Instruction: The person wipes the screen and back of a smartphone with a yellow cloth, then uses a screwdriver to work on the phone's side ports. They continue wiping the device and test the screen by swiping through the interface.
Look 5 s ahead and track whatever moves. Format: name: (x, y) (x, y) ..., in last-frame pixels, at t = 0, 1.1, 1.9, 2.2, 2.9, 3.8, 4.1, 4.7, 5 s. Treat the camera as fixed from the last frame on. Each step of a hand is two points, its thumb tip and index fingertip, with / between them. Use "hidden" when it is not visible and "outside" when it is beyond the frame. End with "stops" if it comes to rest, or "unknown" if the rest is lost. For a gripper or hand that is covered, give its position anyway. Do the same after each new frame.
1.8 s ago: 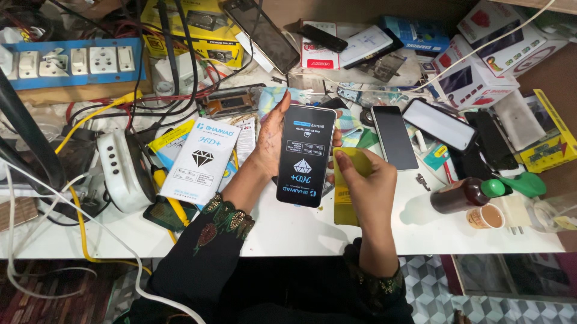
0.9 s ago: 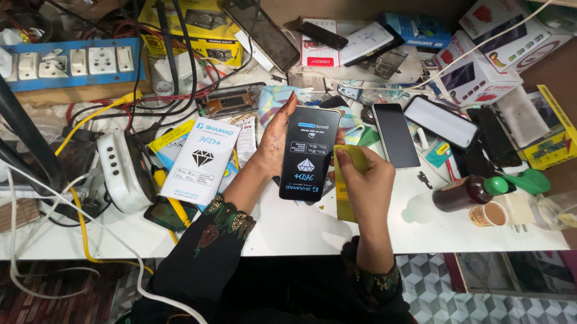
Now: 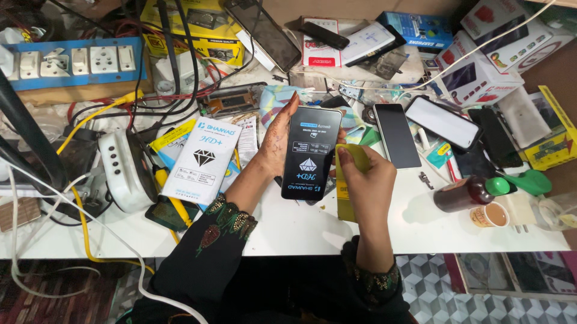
pale yellow smartphone with printed screen protector: (311, 153) (313, 152) (297, 141) (289, 135) (302, 149) (366, 123) (367, 123) (367, 128) (362, 131)
yellow and black anti-static packet: (349, 181) (352, 176) (344, 162) (374, 168) stops
left hand: (292, 93)/(338, 115) (292, 93)/(339, 109) (261, 86)/(310, 100) (248, 84)/(298, 92) (268, 91)/(319, 101) (330, 137)/(336, 129) (330, 138)/(335, 131) (336, 151)/(337, 140) (340, 156)/(340, 139)
right hand: (339, 150)/(340, 150) (349, 149)/(349, 147) (359, 131)/(356, 110) (323, 165)/(330, 122) (316, 155)/(308, 146) (377, 123)/(373, 118) (378, 123)/(373, 118) (379, 127)/(374, 120) (374, 128)/(369, 121)

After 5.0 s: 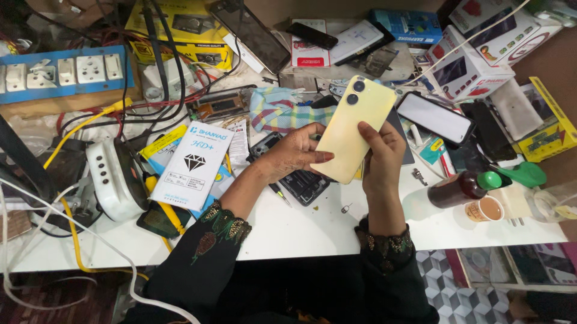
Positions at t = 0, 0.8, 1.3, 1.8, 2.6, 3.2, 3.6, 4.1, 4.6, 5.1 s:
pale yellow smartphone with printed screen protector: (353, 130) (311, 103) (318, 111) (334, 114) (329, 138) (306, 118) (294, 105) (297, 108) (295, 107) (323, 148)
green and black screwdriver: (279, 192) (279, 192) (279, 192) (279, 192) (279, 192) (279, 192) (279, 192) (263, 185) (320, 190) (425, 108)
left hand: (333, 156)/(333, 138) (300, 117)/(303, 112) (305, 121)/(309, 116) (292, 103)/(311, 117) (318, 143)/(330, 115) (309, 121)/(319, 100) (298, 108)/(299, 83) (304, 113)/(306, 88) (305, 116)/(304, 93) (329, 154)/(335, 129)
right hand: (365, 126)/(360, 119) (347, 142)/(322, 122) (329, 137)/(317, 121) (360, 142)/(350, 123) (346, 142)/(338, 131) (363, 127)/(372, 109) (282, 202)/(278, 193) (270, 205)/(276, 194) (334, 214)/(328, 206) (416, 120)/(421, 103)

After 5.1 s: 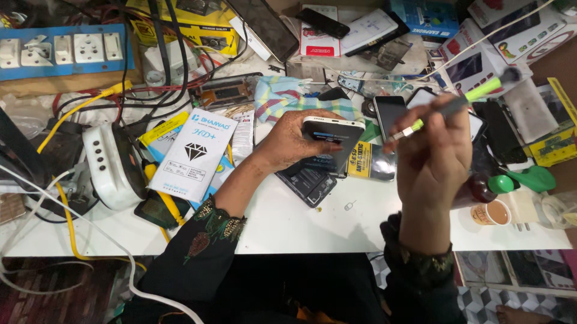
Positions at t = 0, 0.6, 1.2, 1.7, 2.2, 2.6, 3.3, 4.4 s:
pale yellow smartphone with printed screen protector: (330, 142) (330, 141) (323, 137) (300, 152) (300, 151) (300, 150) (300, 153) (305, 153)
green and black screwdriver: (451, 107) (418, 87) (380, 96) (377, 128) (368, 119) (377, 120) (383, 140) (366, 108)
left hand: (336, 149)/(344, 124) (343, 153)/(349, 90) (294, 97)/(320, 106) (293, 103)/(306, 123) (299, 104)/(310, 128) (300, 103)/(306, 129) (300, 105)/(308, 130) (303, 111)/(315, 134)
right hand: (432, 118)/(439, 100) (382, 111)/(378, 98) (322, 125)/(342, 132) (344, 151)/(340, 122) (347, 139)/(393, 102) (350, 137)/(404, 99) (349, 150)/(451, 128) (337, 129)/(371, 106)

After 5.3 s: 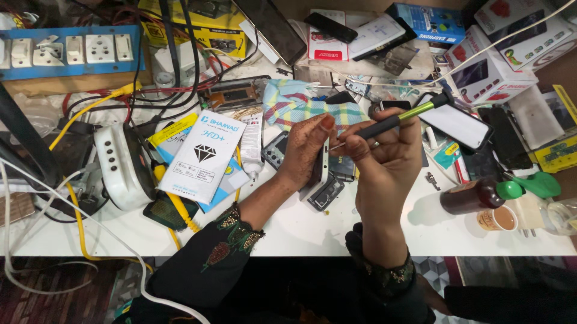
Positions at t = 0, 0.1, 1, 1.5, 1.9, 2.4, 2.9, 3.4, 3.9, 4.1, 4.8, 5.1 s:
green and black screwdriver: (390, 122) (393, 123) (397, 140) (393, 136) (388, 133) (387, 134) (387, 133) (390, 134) (391, 138) (391, 139) stops
left hand: (325, 120)/(328, 144) (325, 128)/(331, 140) (325, 129)/(330, 143) (333, 128)/(330, 146) (332, 129)/(333, 146) (334, 130)/(335, 145) (329, 132)/(335, 147) (332, 129)/(335, 148) (334, 131)/(336, 149) stops
right hand: (352, 136)/(380, 116) (352, 137)/(381, 118) (352, 144)/(382, 132) (356, 141)/(380, 129) (357, 140)/(376, 127) (357, 140)/(374, 128) (357, 142)/(376, 127) (363, 141)/(380, 128) (356, 146)/(378, 130) stops

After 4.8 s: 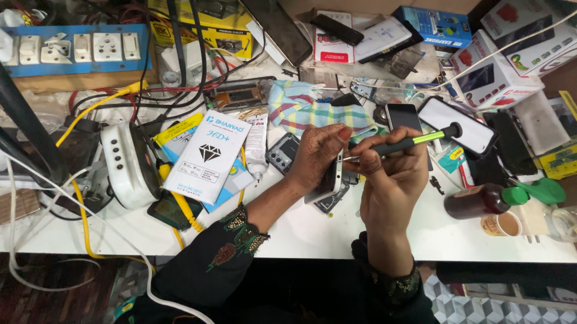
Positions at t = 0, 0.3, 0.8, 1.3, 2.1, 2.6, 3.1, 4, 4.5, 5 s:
pale yellow smartphone with printed screen protector: (330, 176) (330, 175) (332, 175) (332, 175) (331, 175) (331, 176) (334, 175) (362, 155) (348, 156) (348, 162)
green and black screwdriver: (402, 145) (401, 146) (401, 146) (400, 146) (398, 146) (438, 175) (357, 213) (435, 148) (420, 127) (411, 131)
left hand: (345, 135)/(343, 152) (345, 134)/(343, 152) (346, 135)/(343, 152) (348, 135)/(343, 153) (345, 135)/(343, 151) (347, 132)/(335, 154) (345, 134)/(341, 152) (358, 144)/(368, 137) (357, 158)/(361, 145) (359, 162)/(359, 150)
right hand: (368, 149)/(391, 136) (367, 149)/(390, 137) (369, 148)/(389, 137) (369, 147)/(388, 137) (374, 148)/(390, 139) (416, 156)/(413, 154) (319, 184)/(360, 187) (394, 131)/(421, 126) (401, 110)/(407, 111) (400, 106)/(387, 111)

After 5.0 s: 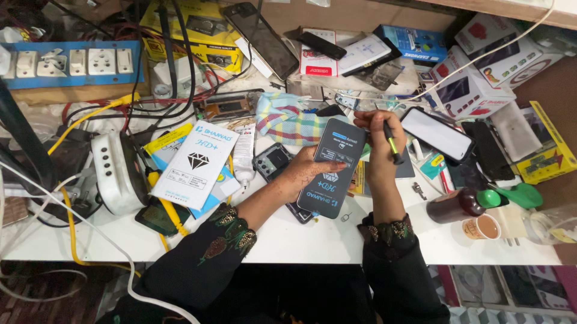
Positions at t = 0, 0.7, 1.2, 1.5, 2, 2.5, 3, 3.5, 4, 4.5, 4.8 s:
pale yellow smartphone with printed screen protector: (333, 168) (333, 173) (334, 175) (335, 177) (333, 179) (341, 180) (343, 181) (343, 182) (343, 183) (341, 188) (338, 192)
green and black screwdriver: (389, 137) (385, 145) (382, 143) (383, 145) (377, 146) (401, 140) (398, 140) (405, 145) (406, 147) stops
left hand: (342, 167)/(343, 157) (341, 174)/(345, 163) (345, 173)/(347, 166) (348, 174)/(349, 169) (347, 175)/(348, 170) (351, 183)/(355, 175) (350, 189)/(357, 180) (348, 193)/(356, 182) (350, 192)/(356, 180) (346, 196)/(355, 193) (343, 198)/(353, 194)
right hand: (378, 114)/(367, 119) (374, 115)/(359, 132) (367, 120)/(355, 134) (371, 120)/(357, 137) (360, 124)/(359, 138) (386, 118)/(381, 124) (393, 128)/(382, 136) (383, 149)/(386, 138) (380, 150)/(389, 141) (379, 155)/(390, 139) (379, 158)/(391, 141)

